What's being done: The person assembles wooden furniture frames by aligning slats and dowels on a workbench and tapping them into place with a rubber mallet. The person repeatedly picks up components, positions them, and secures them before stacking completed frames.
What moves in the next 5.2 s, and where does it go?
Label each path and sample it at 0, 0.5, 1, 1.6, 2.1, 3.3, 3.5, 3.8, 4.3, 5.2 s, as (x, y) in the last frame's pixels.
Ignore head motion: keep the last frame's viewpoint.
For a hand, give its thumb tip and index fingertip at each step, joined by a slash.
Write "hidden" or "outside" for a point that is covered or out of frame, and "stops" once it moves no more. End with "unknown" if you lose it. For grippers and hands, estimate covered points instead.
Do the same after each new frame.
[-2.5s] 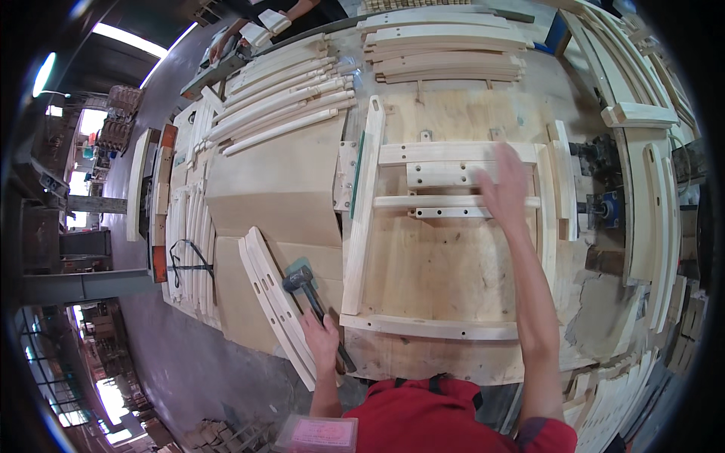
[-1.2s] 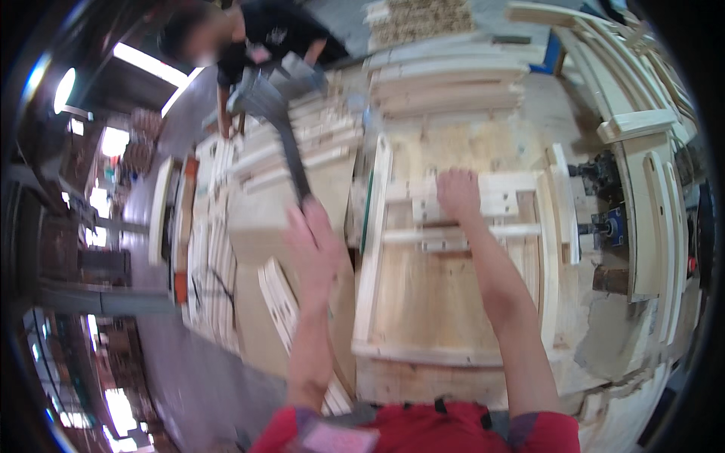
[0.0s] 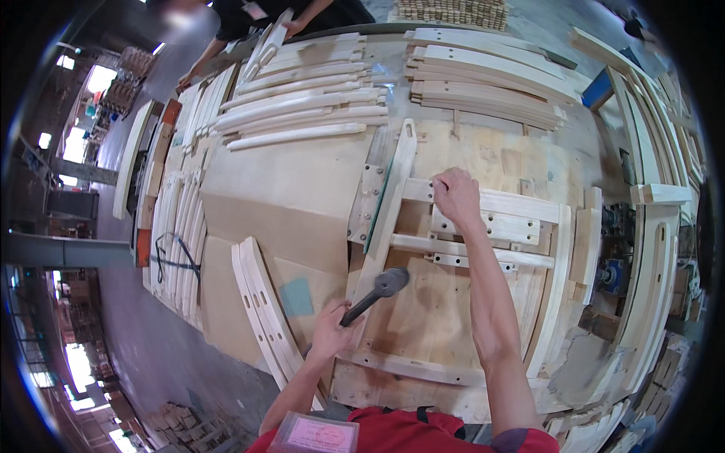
black rubber mallet: (365, 304) (307, 244) (352, 191) (391, 195) (303, 329) (324, 348) stops
green sandpaper sheet: (296, 298) (296, 298) (296, 298) (296, 298) (296, 298) (296, 298) (296, 298) (296, 298) (289, 302) (380, 159)
assembled wooden chair frame: (464, 250) (479, 251) (473, 256) (475, 252) (475, 252) (485, 350) (505, 339) (518, 269) (495, 250) (458, 251)
left hand: (362, 319)/(351, 316) (313, 286)/(326, 278) (339, 219)/(329, 226) (382, 218)/(373, 221) (311, 345)/(300, 344) (391, 343)/(383, 335) (387, 353)/(375, 335) (299, 332)/(290, 311) (286, 317)/(287, 293) (386, 177)/(376, 185)
right hand: (437, 182)/(437, 184) (441, 179)/(441, 185) (435, 181)/(429, 170) (444, 183)/(444, 168) (523, 342)/(556, 329) (566, 386)/(569, 378) (564, 381)/(575, 372) (579, 347)/(584, 339) (561, 318)/(560, 314) (505, 224)/(520, 196)

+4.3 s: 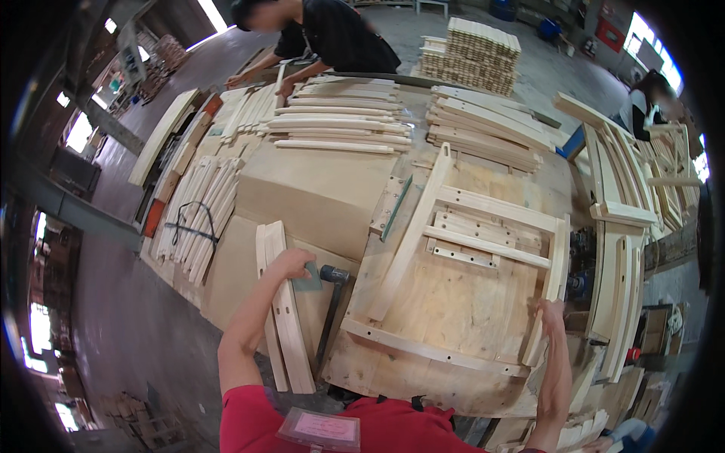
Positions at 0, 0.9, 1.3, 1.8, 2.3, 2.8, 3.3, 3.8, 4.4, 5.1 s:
green sandpaper sheet: (307, 276) (409, 165) (410, 166) (409, 168) (411, 167) (409, 168) (410, 163) (317, 208) (318, 266) (318, 266)
assembled wooden chair frame: (485, 246) (457, 238) (467, 242) (468, 245) (472, 242) (470, 245) (468, 242) (468, 240) (515, 238) (635, 167)
left hand: (309, 278)/(314, 259) (415, 171)/(407, 177) (415, 175)/(410, 181) (415, 179)/(410, 186) (420, 171)/(413, 177) (419, 173)/(411, 179) (417, 172)/(409, 178) (336, 215)/(328, 219) (408, 289)/(397, 274) (473, 262)/(472, 243)
right hand: (540, 301)/(538, 299) (492, 219)/(504, 201) (454, 196)/(465, 194) (456, 201)/(467, 198) (458, 197)/(470, 195) (456, 199)/(469, 197) (453, 198)/(467, 196) (494, 232)/(515, 221) (563, 343)/(575, 323) (640, 201)/(638, 214)

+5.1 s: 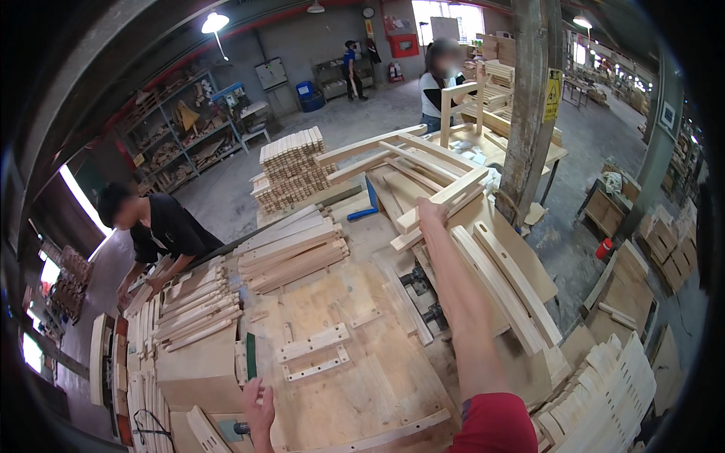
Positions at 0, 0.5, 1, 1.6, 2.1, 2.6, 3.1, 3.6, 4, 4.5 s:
long curved wooden leg with slots: (201, 436) (201, 436) outside (259, 395) (259, 377) (260, 365) (257, 372) (258, 369) (257, 367) (256, 375)
shorter curved wooden leg with slots: (519, 281) (512, 271) (568, 272) (395, 344) (392, 350) (385, 357) (385, 357) (385, 357) (385, 357) (378, 344)
flat wooden slat with two holes: hidden hidden hidden hidden (273, 251) (263, 248) (280, 297) (297, 324) (303, 320) (291, 322)
left hand: (270, 388)/(261, 376) (267, 450)/(260, 445) outside outside/(250, 443) (265, 426)/(249, 412) (267, 416)/(251, 401) (267, 419)/(248, 402) (266, 417)/(251, 403) (267, 414)/(252, 402) (301, 321)/(291, 308)
right hand: (417, 200)/(433, 207) (492, 261)/(507, 255) (544, 315)/(559, 289) (383, 370)/(399, 362) (389, 384)/(402, 362) (284, 251)/(273, 233) (295, 301)/(285, 285) (306, 333)/(299, 317) (301, 330)/(300, 315) (384, 366)/(398, 347)

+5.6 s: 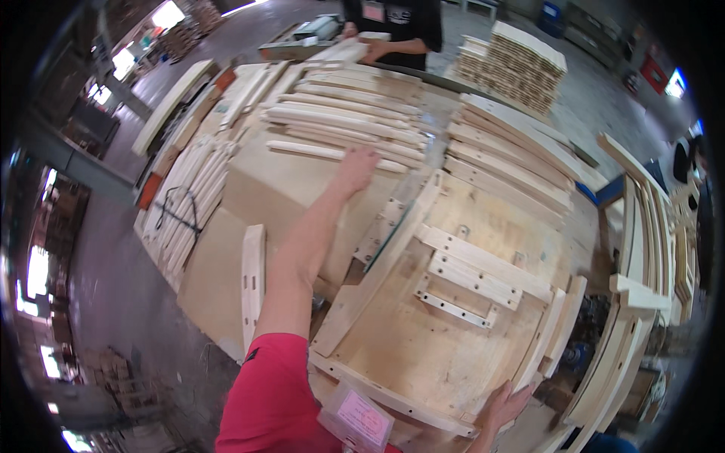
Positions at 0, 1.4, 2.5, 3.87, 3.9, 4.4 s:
shorter curved wooden leg with slots: (535, 351) (534, 366) (534, 366) (533, 354) stops
round wooden dowel: (336, 154) (462, 303) (464, 298) (465, 294) (465, 294) (457, 294)
left hand: (367, 168)/(374, 156) (386, 338)/(383, 315) (360, 316)/(358, 290) (517, 289)/(525, 259) (519, 297)/(528, 270) (510, 325)/(512, 311)
right hand: (510, 382)/(535, 380) (459, 308)/(459, 302) (408, 280)/(412, 267) (505, 379)/(517, 383) stops

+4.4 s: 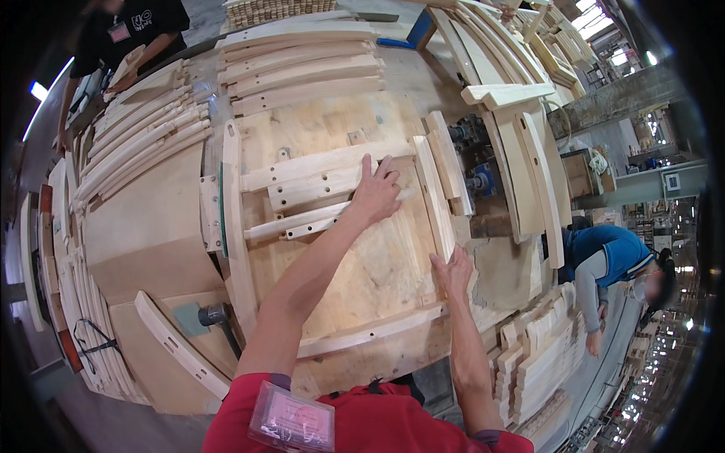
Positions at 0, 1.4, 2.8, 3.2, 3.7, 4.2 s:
black rubber mallet: (228, 333) (228, 333) (223, 342) (160, 312) (37, 240) (178, 168)
left hand: (401, 202)/(393, 189) (405, 197)/(396, 179) (226, 344)/(223, 343) (164, 320)/(162, 299) (71, 233)/(99, 199) (195, 186)/(194, 200)
right hand: (433, 254)/(449, 249) (432, 254)/(450, 247) (292, 151)/(301, 154) (301, 146)/(306, 151) (304, 146)/(309, 150) (292, 143)/(298, 148)

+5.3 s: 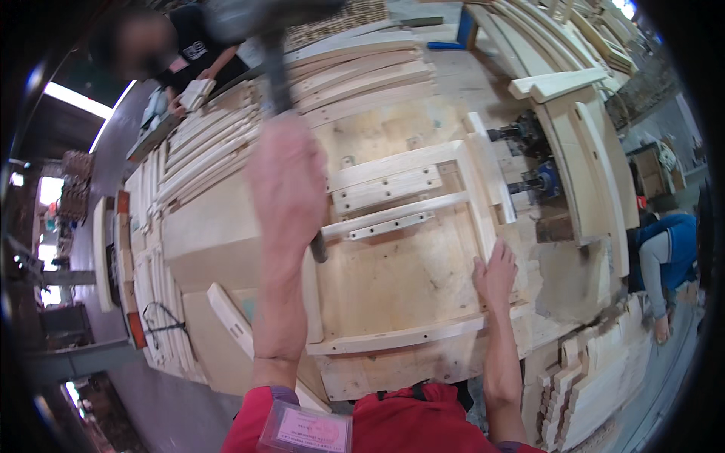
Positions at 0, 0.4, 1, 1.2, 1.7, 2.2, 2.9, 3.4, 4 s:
black rubber mallet: (280, 96) (281, 260) (241, 227) (263, 306) (277, 319) stops
green sandpaper sheet: (258, 314) (258, 314) (258, 314) (258, 314) (258, 314) (252, 328) (274, 175) stops
shorter curved wooden leg with slots: (483, 217) (489, 229) (478, 222) (482, 220) (506, 219) (496, 221) stops
flat wooden slat with two holes: (391, 164) (391, 164) (391, 164) (391, 164) (391, 164) (391, 164) (377, 171) (373, 170) (361, 173)
left hand: (290, 126)/(306, 141) (273, 280)/(275, 276) (241, 247)/(251, 258) (266, 320)/(267, 330) (279, 316)/(266, 310) (250, 334)/(243, 316) (275, 184)/(272, 197) (281, 181)/(275, 195) (279, 186)/(277, 197)
right hand: (480, 263)/(502, 240) (480, 260)/(502, 239) (479, 271)/(500, 250) (481, 268)/(503, 246) (493, 275)/(516, 250) (396, 232)/(410, 200) (327, 182)/(340, 172) (324, 183)/(336, 175) (318, 186)/(331, 176)

